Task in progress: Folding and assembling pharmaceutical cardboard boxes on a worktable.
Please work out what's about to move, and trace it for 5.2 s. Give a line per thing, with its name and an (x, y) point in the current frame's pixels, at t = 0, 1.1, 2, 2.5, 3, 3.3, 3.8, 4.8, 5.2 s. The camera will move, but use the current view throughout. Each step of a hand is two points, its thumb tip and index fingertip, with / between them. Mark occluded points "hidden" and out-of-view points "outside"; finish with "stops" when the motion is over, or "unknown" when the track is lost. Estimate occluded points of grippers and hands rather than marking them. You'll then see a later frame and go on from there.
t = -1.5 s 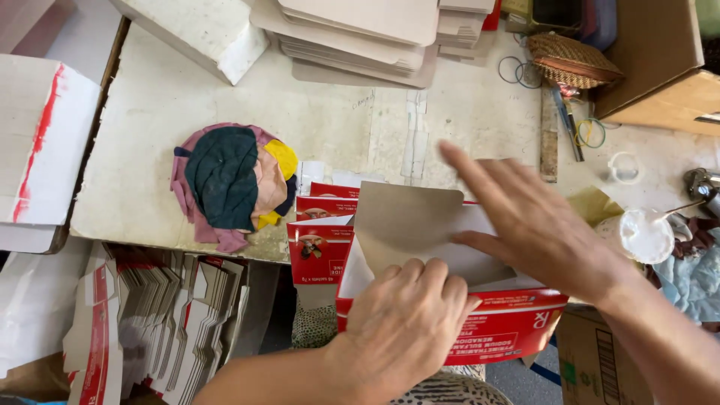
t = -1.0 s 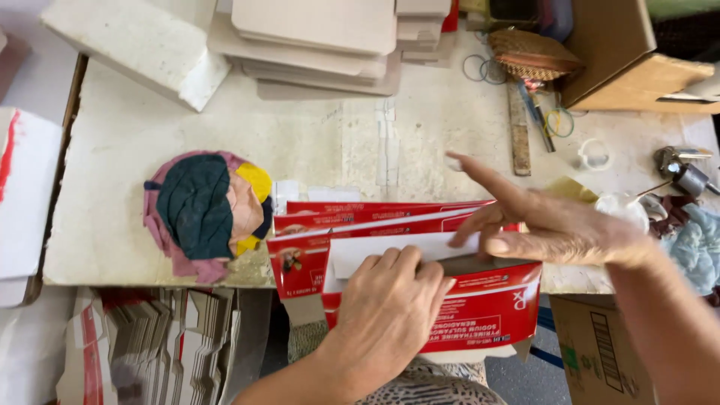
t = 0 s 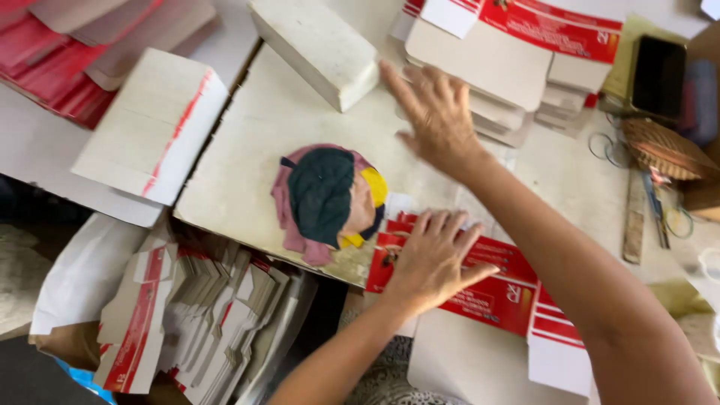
red and white medicine carton: (501, 45) (518, 8) (496, 258) (547, 311) (551, 308) (506, 324) (491, 306) (509, 311) (518, 319)
left hand: (492, 268)/(471, 218) (492, 262)/(472, 216) (488, 272)/(479, 234) (436, 246)/(444, 226) (468, 270)/(462, 228) (436, 237)/(443, 231) (358, 198)/(393, 185) (458, 313)/(433, 245) (455, 309)/(423, 239)
right hand: (405, 132)/(404, 59) (421, 58)/outside (487, 247)/(447, 199) (705, 308)/outside (676, 297)/(692, 265) (621, 314)/(669, 278) (565, 291)/(659, 267) (596, 299)/(698, 267) outside

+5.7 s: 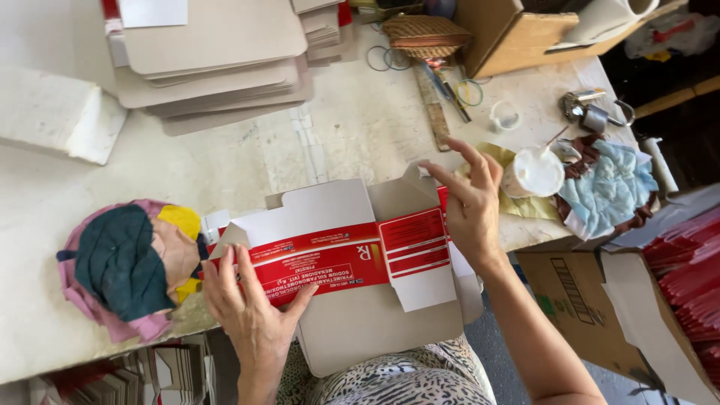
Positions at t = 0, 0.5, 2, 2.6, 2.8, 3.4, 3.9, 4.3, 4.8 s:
red and white medicine carton: (343, 270) (351, 267) (341, 288) (364, 295) (356, 287) (316, 268) (209, 287) stops
red and white medicine carton: (214, 28) (214, 28) (214, 28) (214, 28) (214, 28) (214, 28) (214, 28) outside (285, 193)
left hand: (314, 286)/(236, 253) (317, 285)/(235, 255) (322, 247)/(327, 205) (366, 291)/(346, 297) (340, 279)/(321, 273) (333, 253)/(298, 199) (335, 241)/(292, 192) (335, 243)/(295, 193) (326, 238)/(291, 188)
right hand: (441, 187)/(429, 167) (455, 183)/(456, 190) (383, 321)/(354, 204) (329, 231)/(251, 184) (370, 257)/(332, 169) (364, 198)/(333, 160) (193, 84)/(134, 10) (164, 14)/outside (252, 220)/(155, 219)

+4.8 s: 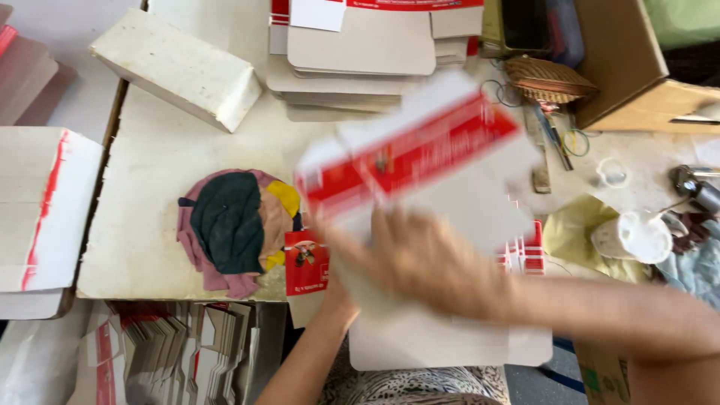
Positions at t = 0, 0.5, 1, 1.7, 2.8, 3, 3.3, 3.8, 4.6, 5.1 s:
red and white medicine carton: (422, 202) (427, 249) (517, 287) (443, 300) (440, 274) (436, 278) (442, 279) (444, 282) (427, 286) (450, 304)
left hand: (427, 253)/(404, 197) (387, 248)/(381, 204) (374, 235)/(353, 187) (361, 247)/(384, 236) (401, 283)/(342, 230) (400, 284)/(340, 231) (400, 283)/(341, 230) (398, 284)/(342, 233) (397, 284)/(349, 254) (448, 229)/(455, 185)
right hand: (382, 219)/(317, 197) (508, 179)/(560, 117) (659, 259)/outside (507, 257)/(551, 191) (493, 251)/(564, 192) (540, 239)/(574, 191) (567, 235)/(543, 218) (554, 227)/(554, 231) (464, 256)/(440, 235) (560, 269)/(657, 232)

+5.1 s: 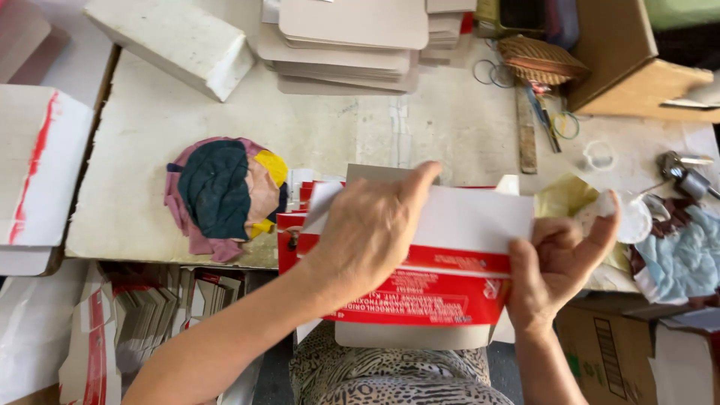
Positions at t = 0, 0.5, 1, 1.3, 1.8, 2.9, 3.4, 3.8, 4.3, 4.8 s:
red and white medicine carton: (416, 264) (436, 281) (453, 294) (441, 282) (384, 244) (281, 229) stops
red and white medicine carton: (353, 20) (353, 20) (353, 20) (353, 20) (353, 20) (397, 16) (404, 208) (484, 232) (462, 275) (440, 254)
left hand: (423, 197)/(430, 153) (446, 288)/(422, 278) (468, 284)/(441, 280) (438, 269)/(419, 265) (404, 219)/(390, 174) (409, 215)/(382, 168) (379, 215)/(370, 188) (342, 192)/(330, 165) (354, 203)/(341, 161) (324, 174)/(333, 183)
right hand: (530, 236)/(627, 200) (468, 257)/(467, 179) (458, 215)/(415, 169) (501, 217)/(492, 151) (443, 186)/(443, 141) (343, 46)/outside (497, 172)/(528, 108) (619, 225)/outside (614, 260)/(679, 182) (558, 227)/(576, 149)

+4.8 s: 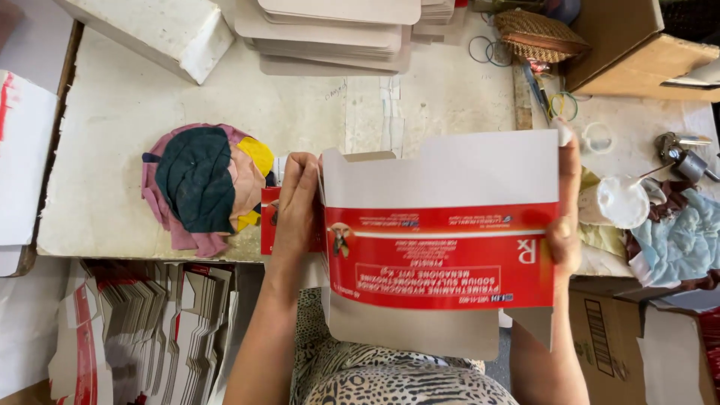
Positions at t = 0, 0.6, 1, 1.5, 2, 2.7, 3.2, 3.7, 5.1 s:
red and white medicine carton: (433, 247) (413, 238) (386, 229) (403, 228) (411, 228) (420, 242) (411, 241) (407, 245) (393, 244)
left hand: (314, 166)/(323, 175) (297, 179)/(327, 173) (308, 209)/(250, 148) (321, 206)/(290, 141) (375, 252)/(320, 191) (374, 243)/(326, 186) (371, 249)/(309, 195) (371, 255)/(310, 202) (395, 236)/(401, 186)
right hand: (555, 221)/(573, 140) (527, 174)/(526, 131) (453, 210)/(501, 157) (458, 221)/(510, 168) (467, 212)/(546, 149) (650, 225)/(661, 178) (537, 199)/(516, 175) (535, 207)/(522, 188) (472, 215)/(530, 170)

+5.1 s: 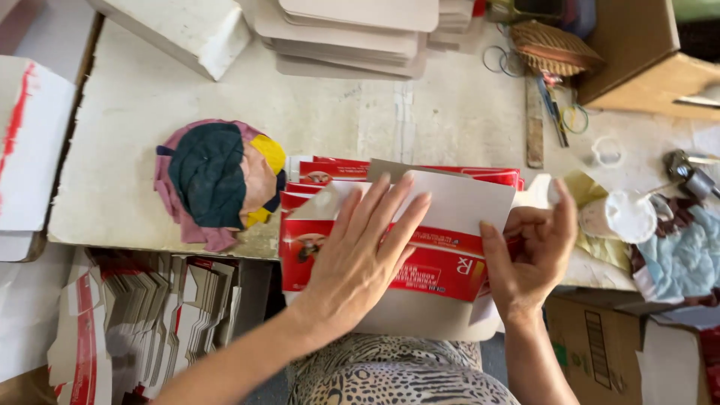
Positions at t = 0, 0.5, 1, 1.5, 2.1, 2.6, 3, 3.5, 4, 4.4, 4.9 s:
red and white medicine carton: (405, 253) (424, 271) (453, 285) (462, 291) (389, 247) (399, 238) stops
red and white medicine carton: (360, 13) (360, 13) (360, 13) (360, 13) (360, 13) (360, 13) outside (416, 41) (415, 194) (499, 243) (497, 269)
left hand: (405, 244)/(415, 194) (423, 222)/(438, 184) (467, 305)/(437, 301) (465, 288)/(439, 274) (398, 217)/(387, 169) (423, 222)/(393, 160) (422, 225)/(393, 165) (416, 217)/(387, 158) (386, 208)/(356, 156) (366, 191)/(331, 140) (375, 193)/(374, 157)
right hand: (484, 225)/(547, 182) (481, 297)/(541, 184) (445, 226)/(442, 132) (471, 237)/(439, 160) (455, 196)/(458, 147) (333, 30)/outside outside (361, 65)/(309, 14) (507, 145)/(582, 63) (649, 224)/(703, 174) (670, 270)/outside

